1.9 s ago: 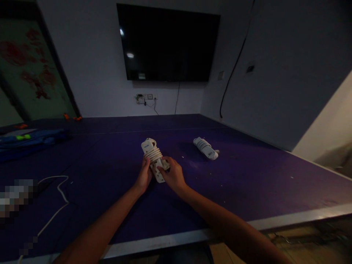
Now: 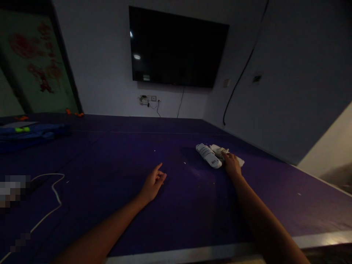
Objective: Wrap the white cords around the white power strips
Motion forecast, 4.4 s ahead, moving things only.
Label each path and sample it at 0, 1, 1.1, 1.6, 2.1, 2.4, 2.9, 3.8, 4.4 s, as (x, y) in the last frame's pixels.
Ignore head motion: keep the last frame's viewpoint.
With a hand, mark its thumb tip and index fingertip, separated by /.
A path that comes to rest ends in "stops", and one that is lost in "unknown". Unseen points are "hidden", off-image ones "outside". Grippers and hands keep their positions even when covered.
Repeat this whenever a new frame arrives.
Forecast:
left hand: (165, 175)/(162, 165) (167, 178)/(165, 166) (167, 178)/(165, 166) (167, 178)/(165, 167) (167, 178)/(166, 168) (167, 177)/(166, 169) (166, 186)/(171, 172) (167, 182)/(168, 167) (167, 182)/(169, 168)
right hand: (226, 160)/(222, 153) (231, 163)/(233, 151) (232, 163)/(236, 151) (231, 163)/(237, 156) (232, 159)/(240, 154) (210, 149)/(210, 140) (157, 194)/(149, 178) (159, 190)/(150, 178) (159, 189)/(150, 177)

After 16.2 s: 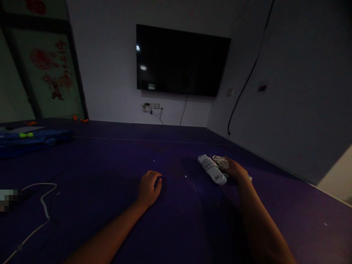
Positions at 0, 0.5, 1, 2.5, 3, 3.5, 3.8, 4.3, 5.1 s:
white power strip with cream-white cord: (230, 167) (233, 163) (237, 159) (165, 186) (164, 187) (165, 184) (165, 184) (155, 195) (171, 176)
left hand: (160, 180)/(162, 178) (161, 180)/(163, 179) (160, 179)/(163, 179) (154, 178)/(158, 173) (153, 178)/(156, 174) (150, 173)/(148, 164) (149, 172)/(145, 164) (136, 164)/(128, 156) (121, 158)/(118, 159)

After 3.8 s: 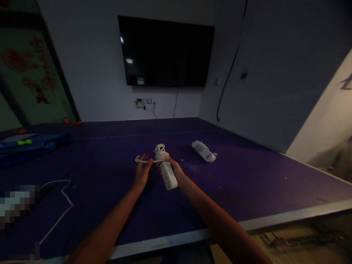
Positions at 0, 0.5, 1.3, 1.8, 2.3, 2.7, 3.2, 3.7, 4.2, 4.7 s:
white power strip with cream-white cord: (166, 166) (159, 176) (170, 160) (176, 157) (174, 158) (170, 162) (166, 166) (165, 166) (166, 162) (174, 153)
left hand: (151, 159)/(147, 153) (139, 154)/(130, 148) (125, 150)/(122, 152) (136, 153)/(132, 150) (140, 155)/(136, 151) (153, 163)/(150, 153) (152, 166)/(156, 163) (143, 160)/(145, 157) (135, 158)/(137, 155) (132, 158)/(133, 156)
right hand: (164, 159)/(160, 159) (152, 181)/(155, 155) (166, 158)/(172, 144) (173, 151)/(177, 144) (171, 153)/(177, 144) (164, 159)/(171, 147) (158, 168)/(164, 150) (162, 172)/(161, 151) (167, 169)/(160, 153) (172, 159)/(174, 144)

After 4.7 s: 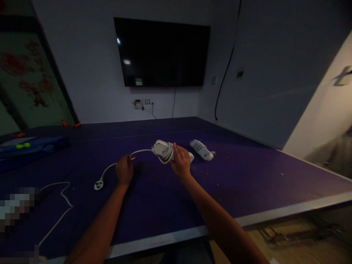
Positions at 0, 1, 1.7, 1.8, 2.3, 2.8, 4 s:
white power strip with cream-white cord: (173, 153) (170, 157) (166, 158) (169, 155) (179, 151) (172, 154) (169, 156)
left hand: (131, 159)/(132, 156) (157, 168)/(158, 162) (132, 160)/(135, 157) (133, 162)/(135, 158) (140, 165)/(139, 160) (148, 163)/(148, 157) (155, 167)/(155, 156)
right hand: (170, 158)/(172, 144) (168, 162)/(166, 148) (168, 162)/(160, 152) (170, 160)/(164, 150) (178, 157)/(177, 143) (173, 159)/(167, 147) (166, 161)/(172, 145)

